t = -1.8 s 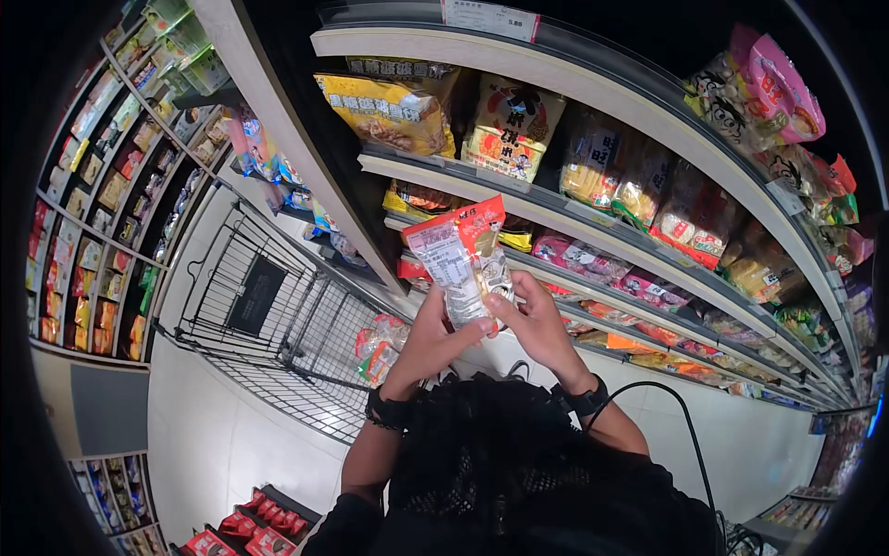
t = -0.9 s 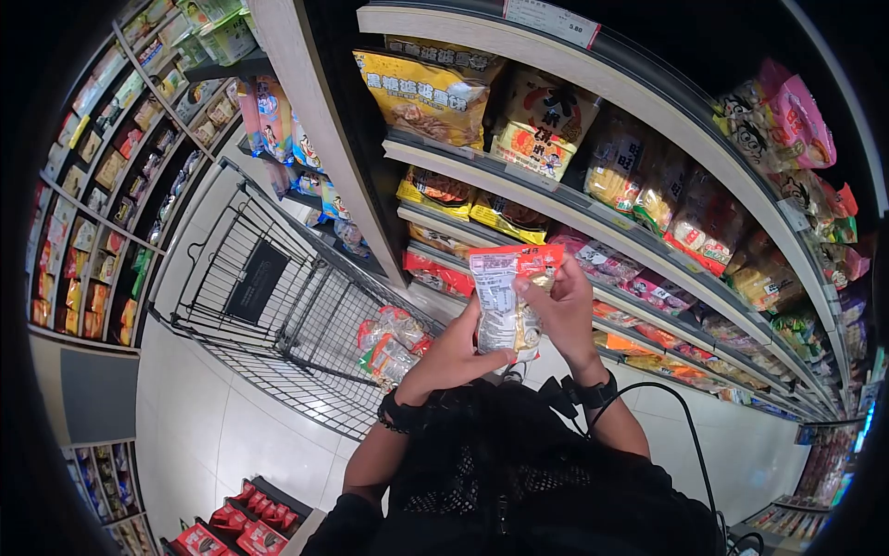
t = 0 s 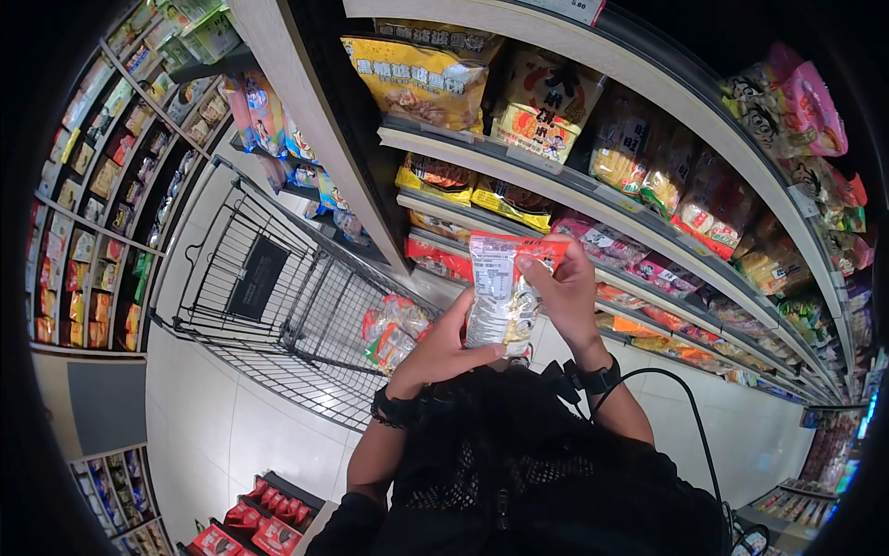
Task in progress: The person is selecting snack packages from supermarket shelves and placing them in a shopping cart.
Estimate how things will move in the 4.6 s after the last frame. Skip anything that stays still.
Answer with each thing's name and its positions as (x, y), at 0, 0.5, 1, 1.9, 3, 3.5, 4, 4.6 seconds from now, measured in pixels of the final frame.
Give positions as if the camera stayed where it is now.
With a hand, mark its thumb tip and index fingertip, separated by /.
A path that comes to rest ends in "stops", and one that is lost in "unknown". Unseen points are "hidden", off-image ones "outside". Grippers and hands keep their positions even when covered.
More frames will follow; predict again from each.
red and clear snack bag: (510, 289) (393, 330) stops
pink snack bag: (795, 108) (795, 108) (795, 108) (783, 106) (554, 225) (497, 262) (492, 257) (480, 256)
left hand: (497, 351)/(489, 289) (397, 379)/(384, 358) (513, 254)/(532, 235) (789, 126)/(797, 92) (551, 285)/(515, 229) (509, 317)/(506, 272) (508, 309)/(488, 261) (496, 311)/(475, 262)
right hand: (523, 260)/(532, 245) (536, 270)/(540, 246) (590, 279)/(595, 258) (674, 283)/(674, 272) (574, 289)/(568, 258) (537, 300)/(541, 254) (531, 296)/(534, 257) (520, 297)/(523, 256)

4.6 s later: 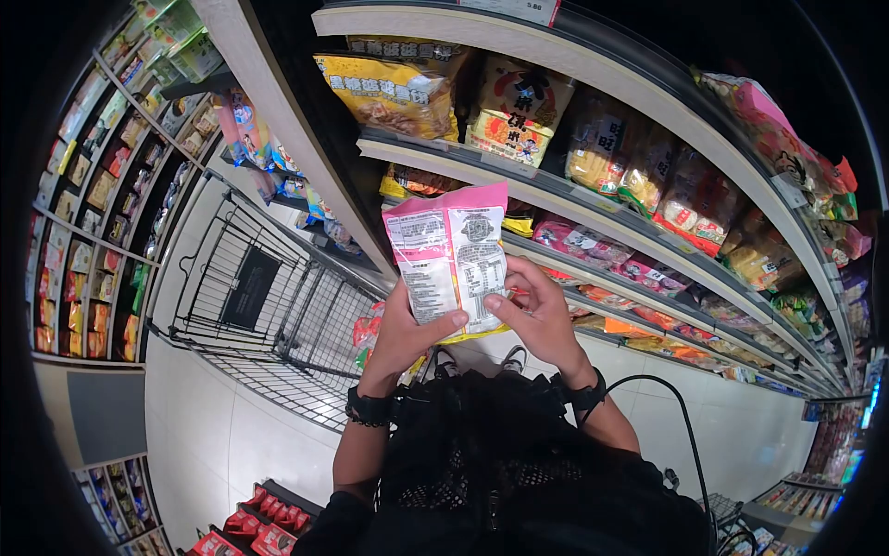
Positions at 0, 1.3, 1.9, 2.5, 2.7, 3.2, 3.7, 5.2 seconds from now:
pink snack bag: (451, 263) (391, 341) stops
pink snack bag: (750, 121) (750, 121) (736, 101) (724, 91) (740, 109) (578, 246) (526, 253) (508, 271)
left hand: (463, 316)/(445, 269) (399, 315)/(402, 307) (744, 131)/(772, 95) (746, 106)/(766, 83) (775, 127)/(796, 93) (615, 241)/(595, 234) (518, 275)/(496, 232) (522, 333)/(518, 285)
right hand: (488, 301)/(491, 261) (510, 307)/(503, 294) (658, 309)/(659, 291) (654, 283)/(652, 266) (649, 276)/(644, 259) (625, 291)/(606, 243) (549, 300)/(547, 252) (532, 305)/(533, 259)

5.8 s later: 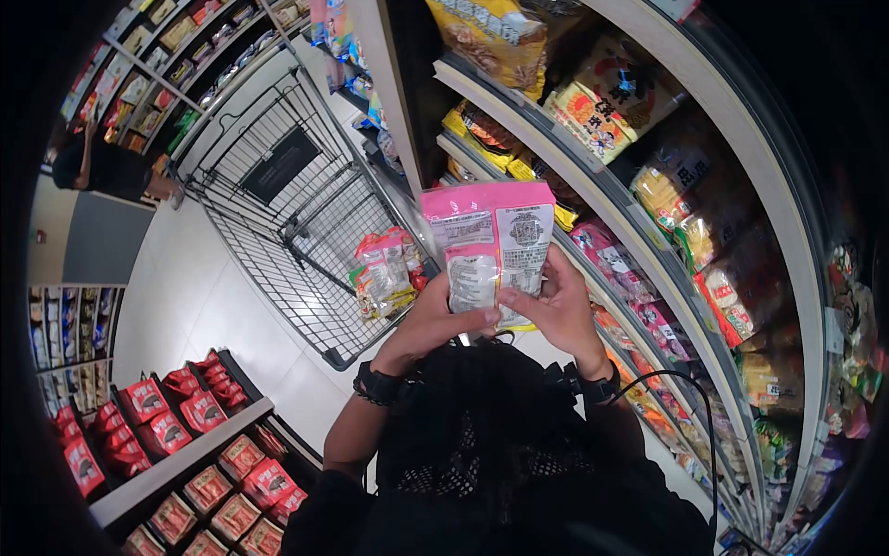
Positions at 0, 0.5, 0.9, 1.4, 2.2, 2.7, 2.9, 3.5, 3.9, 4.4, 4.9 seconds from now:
pink snack bag: (490, 253) (399, 246) (384, 253) (470, 321) stops
orange snack bag: hidden hidden hidden hidden hidden (874, 273) (874, 273) (841, 188) (854, 210) (868, 220) (862, 210)
left hand: (495, 313)/(491, 271) (404, 285)/(397, 264) (397, 287)/(392, 287) (424, 325)/(415, 302) (446, 340)/(426, 309) (742, 310)/(742, 307) (858, 235)/(861, 218) (852, 201)/(840, 192) (858, 219)/(844, 209) unknown
right hand: (498, 291)/(510, 249) (467, 286)/(471, 251) (474, 299)/(481, 272) (511, 346)/(523, 319) (632, 425)/(639, 402) (644, 418)/(651, 396) (648, 421)/(656, 398) (649, 427)/(657, 411) (649, 430)/(657, 414) (649, 432)/(656, 415) (636, 416)/(643, 393)

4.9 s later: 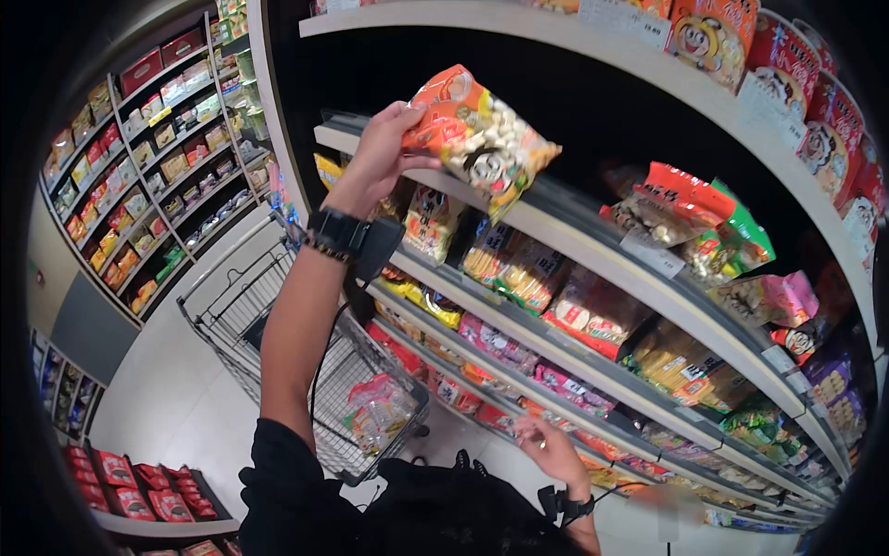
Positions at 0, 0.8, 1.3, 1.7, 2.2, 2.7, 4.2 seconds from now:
orange snack bag: (478, 140) (478, 356) (494, 362) (457, 368) (502, 398) (352, 409) (364, 430)
red and clear snack bag: (674, 206) (674, 206) (674, 206) (674, 206) (674, 206) (674, 206) (656, 190)
left hand: (426, 110)/(432, 121) (447, 402)/(440, 356) (442, 403)/(448, 362) (460, 402)/(463, 382) (508, 434)/(505, 407) (361, 428)/(358, 420) (652, 220)/(648, 185)
right hand: (521, 432)/(523, 412) (464, 391)/(476, 372) (471, 396)/(494, 374) (481, 416)/(491, 388) (516, 427)/(526, 397) (498, 431)/(495, 409) (576, 464)/(582, 445)

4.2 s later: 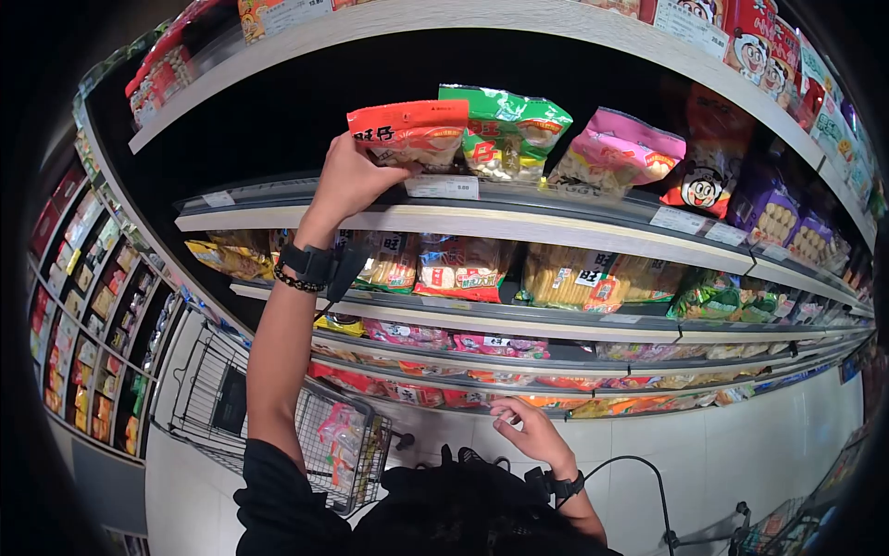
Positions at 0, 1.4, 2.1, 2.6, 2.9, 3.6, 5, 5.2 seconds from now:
red and clear snack bag: (410, 138) (309, 375) (277, 408) (305, 435) (333, 463) stops
orange snack bag: hidden (455, 131) (455, 131) (455, 131) (455, 131) (455, 131) (313, 130) (297, 188)
left hand: (417, 167)/(404, 137) (331, 405)/(333, 384) (288, 425)/(292, 416) (310, 449)/(316, 445) (338, 478)/(339, 477) (324, 227)/(337, 218) (248, 127)/(277, 124) (234, 174)/(267, 175)
right hand: (496, 426)/(494, 405) (345, 415)/(340, 386) (326, 426)/(318, 404) (346, 432)/(339, 413) (355, 433)/(348, 414) (431, 432)/(431, 413) (480, 409)/(476, 391) (450, 398)/(446, 378)

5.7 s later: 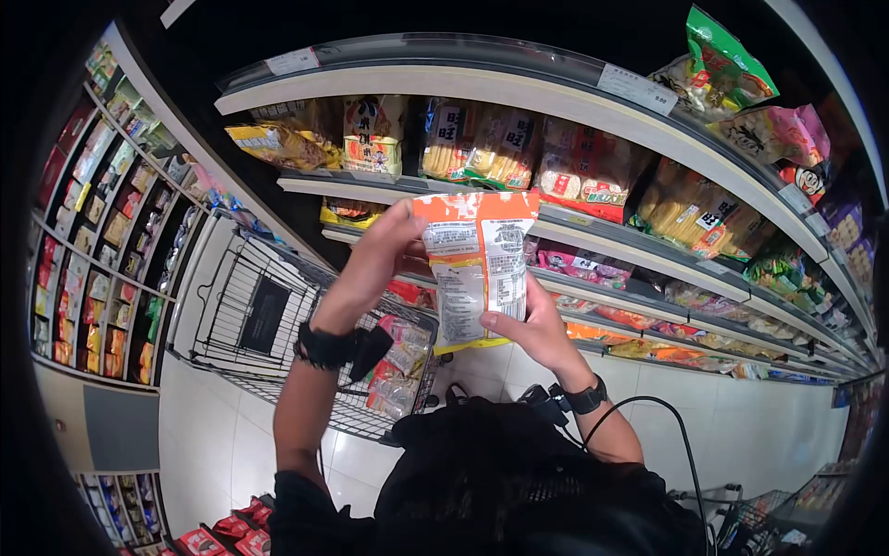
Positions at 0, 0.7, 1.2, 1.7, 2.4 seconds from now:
orange snack bag: (478, 268) (447, 287) (452, 287) (395, 293) (339, 342)
left hand: (424, 218)/(437, 213) (440, 358)/(425, 287) (427, 354)/(400, 288) (425, 343)/(413, 298) (354, 362)/(354, 352)
right hand: (483, 318)/(490, 263) (449, 336)/(463, 283) (446, 336)/(471, 281) (429, 373)/(419, 306) (445, 352)/(439, 313)

